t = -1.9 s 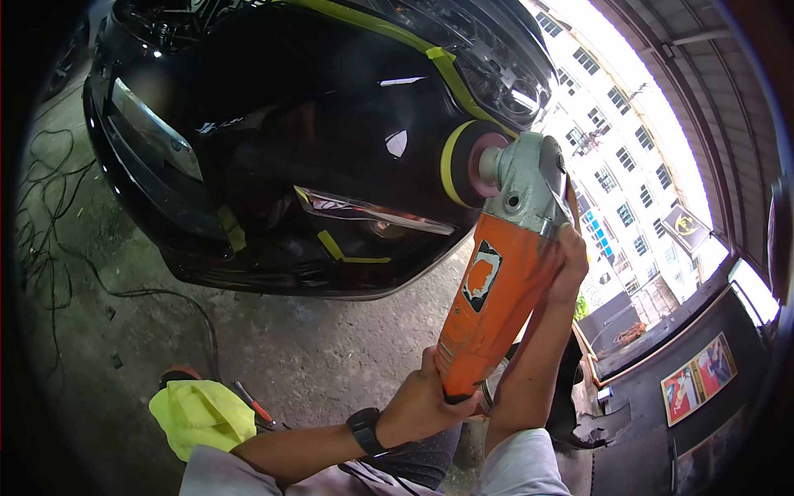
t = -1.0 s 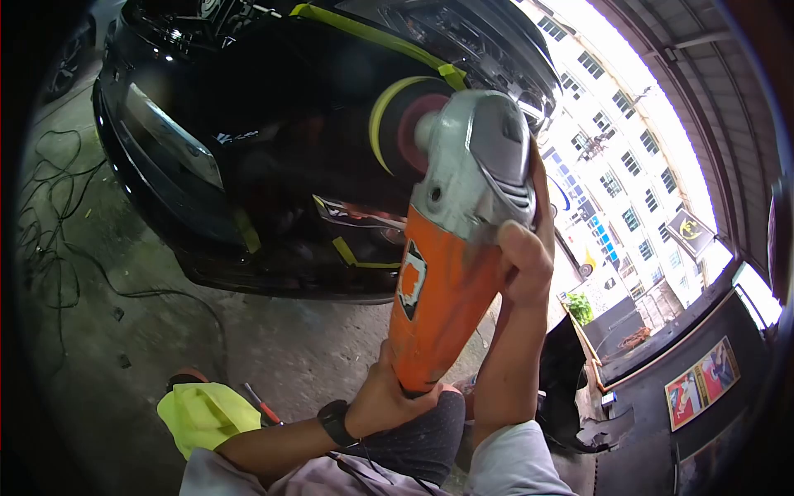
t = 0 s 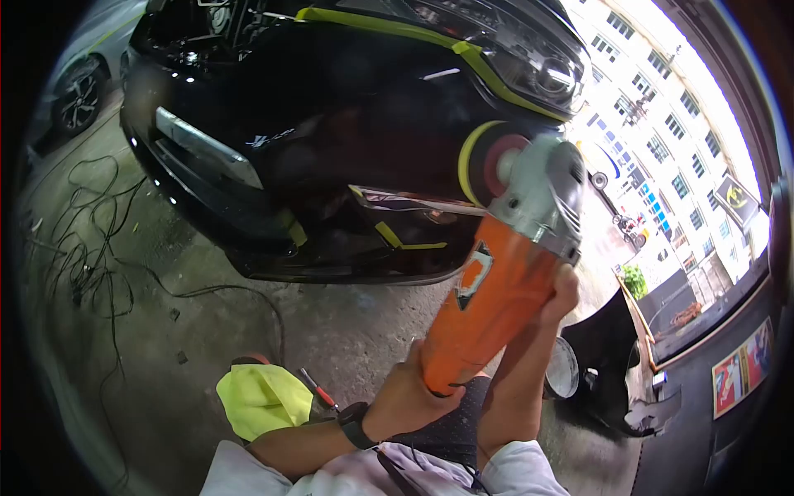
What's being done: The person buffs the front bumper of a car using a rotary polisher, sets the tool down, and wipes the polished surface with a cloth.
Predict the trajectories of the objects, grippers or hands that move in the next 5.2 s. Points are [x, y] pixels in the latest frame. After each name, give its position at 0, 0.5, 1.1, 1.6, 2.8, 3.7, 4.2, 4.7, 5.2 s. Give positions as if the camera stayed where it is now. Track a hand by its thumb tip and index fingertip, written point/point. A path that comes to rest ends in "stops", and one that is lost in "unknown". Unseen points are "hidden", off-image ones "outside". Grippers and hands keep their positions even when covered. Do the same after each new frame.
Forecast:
orange rotary polisher: [506, 260] [391, 249] [506, 269] [405, 279] [348, 270] [258, 266] [235, 261] [246, 274] [406, 302]
left hand: [460, 384]/[428, 340] [399, 379]/[382, 353] [463, 382]/[440, 347] [400, 392]/[384, 360] [376, 383]/[368, 373] [324, 357]/[314, 343] [313, 356]/[301, 328] [318, 363]/[307, 342] [397, 387]/[382, 361]
right hand: [573, 268]/[537, 223] [441, 277]/[463, 119] [560, 289]/[534, 239] [432, 325]/[470, 177] [360, 338]/[405, 178] [271, 314]/[321, 149] [247, 315]/[290, 154] [262, 328]/[293, 171] [443, 351]/[468, 215]

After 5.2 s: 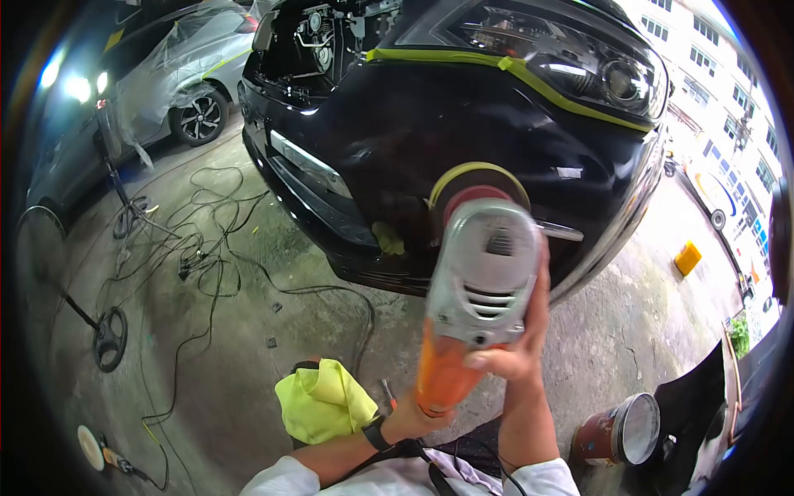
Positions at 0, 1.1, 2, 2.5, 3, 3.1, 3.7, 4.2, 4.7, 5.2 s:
orange rotary polisher: [471, 316] [508, 296] [490, 267] [512, 254] [569, 252] [583, 260] [659, 271] [675, 253] [668, 253] [658, 264]
left hand: [452, 407]/[447, 379] [481, 425]/[472, 410] [475, 425]/[466, 374] [495, 418]/[481, 372] [545, 423]/[529, 372] [549, 428]/[531, 368] [634, 394]/[596, 344] [657, 357]/[624, 314] [637, 379]/[605, 335] [619, 400]/[596, 350]
right hand: [472, 358]/[533, 228] [543, 333]/[576, 199] [508, 275]/[538, 154] [561, 243]/[568, 131] [629, 220]/[615, 135] [645, 235]/[630, 148] [707, 249]/[691, 218] [710, 235]/[679, 194] [705, 239]/[682, 211] [710, 235]/[693, 218]

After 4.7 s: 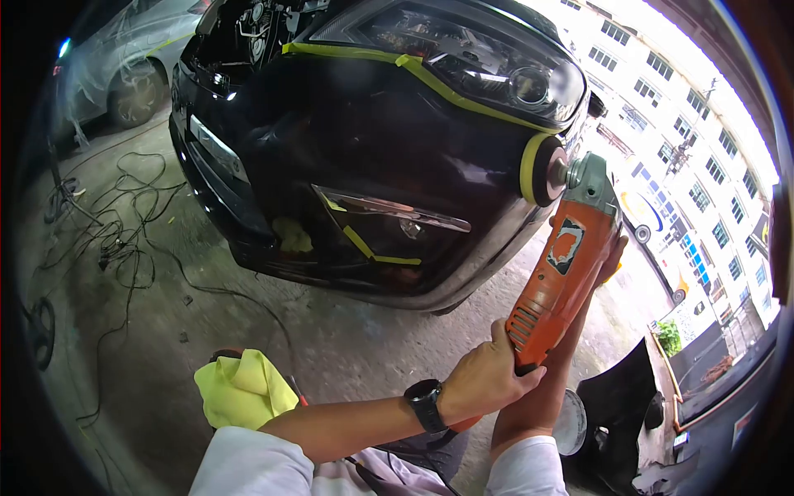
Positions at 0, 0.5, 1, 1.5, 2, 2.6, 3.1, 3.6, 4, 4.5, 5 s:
orange rotary polisher: [568, 248] [553, 255] [528, 253] [440, 236] [501, 263] [510, 273] [357, 238] [453, 278] [507, 298] [377, 265] [468, 269]
left hand: [538, 368]/[499, 325] [519, 388]/[488, 338] [488, 394]/[461, 340] [419, 405]/[413, 361] [455, 412]/[443, 370] [456, 410]/[437, 352] [369, 409]/[366, 384] [413, 421]/[403, 407] [445, 418]/[423, 372] [369, 422]/[368, 384] [436, 422]/[428, 381]
right hand: [613, 237]/[589, 211] [616, 230]/[596, 214] [600, 219]/[569, 199] [480, 197]/[498, 125] [562, 253]/[551, 182] [581, 278]/[551, 238] [355, 226]/[413, 121] [509, 283]/[518, 191] [567, 307]/[535, 273] [385, 261]/[437, 155] [535, 252]/[533, 183]

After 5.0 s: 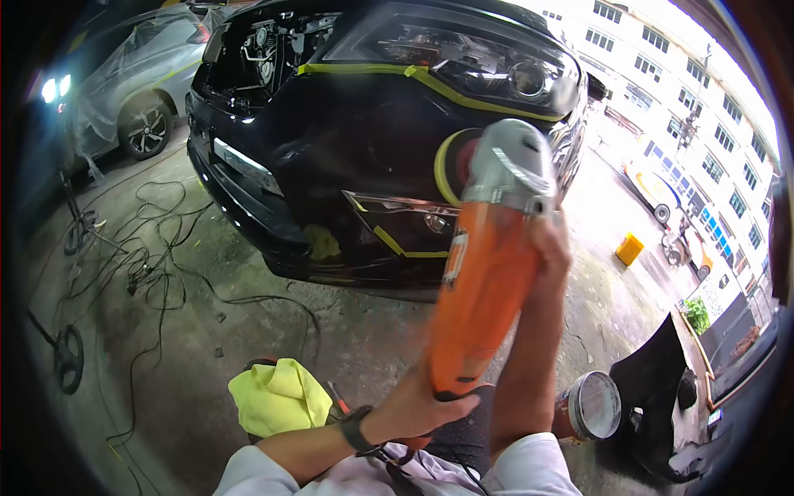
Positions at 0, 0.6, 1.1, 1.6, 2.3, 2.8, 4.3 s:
orange rotary polisher: [490, 248] [554, 233] [493, 218] [367, 257] [522, 364] [465, 394] [431, 413]
yellow-green microfiber cloth: [279, 397] [279, 397] [279, 397] [279, 397] [279, 397] [279, 397] [306, 354]
left hand: [474, 396]/[464, 359] [542, 368]/[512, 330] [486, 370]/[461, 320] [393, 402]/[387, 369] [474, 406]/[472, 396] [419, 417]/[416, 408] [253, 348]/[258, 331]
right hand: [545, 223]/[538, 166] [613, 195]/[590, 185] [547, 171]/[521, 149] [370, 269]/[412, 158] [570, 372]/[550, 368] [559, 357]/[547, 353] [370, 344]/[364, 343]

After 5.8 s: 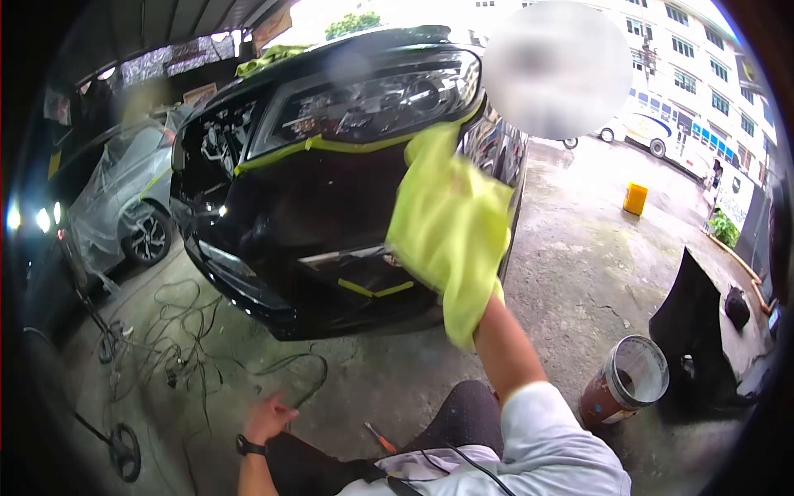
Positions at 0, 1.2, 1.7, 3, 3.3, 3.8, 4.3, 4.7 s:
yellow-green microfiber cloth: [452, 229] [534, 166] [512, 162] [488, 218] [498, 222] [452, 271] [470, 271] [483, 193]
left hand: [295, 413]/[281, 393] [341, 201]/[296, 166] unknown
right hand: [417, 226]/[447, 179] [511, 131]/[515, 121] [494, 123]/[498, 105] [496, 171]/[505, 148] [469, 200]/[475, 173] [434, 240]/[447, 200] [452, 229]/[458, 205] [452, 191]/[461, 170]

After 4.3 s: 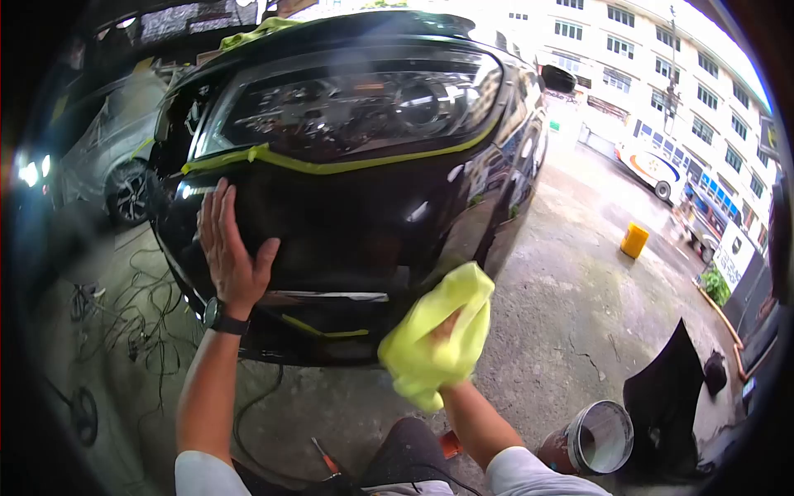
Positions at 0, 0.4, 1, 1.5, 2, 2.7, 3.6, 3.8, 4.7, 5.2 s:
yellow-green microfiber cloth: [437, 335] [479, 251] [391, 266] [222, 279] [231, 272] [237, 278] [450, 264] [351, 339] [471, 284] [430, 253]
left hand: [278, 235]/[228, 185] [257, 297]/[213, 235] [289, 429]/[285, 402] [309, 446]/[311, 427] [310, 459]/[316, 440] [320, 465]/[321, 456] [314, 456]/[313, 449] stops
right hand: [425, 284]/[438, 253] [434, 238]/[451, 210] [405, 204]/[407, 194] [190, 275]/[186, 235] [203, 274]/[201, 233] [246, 264]/[263, 220] [443, 221]/[450, 213] [350, 290]/[390, 261] [473, 212]/[483, 199] [421, 167]/[473, 150]

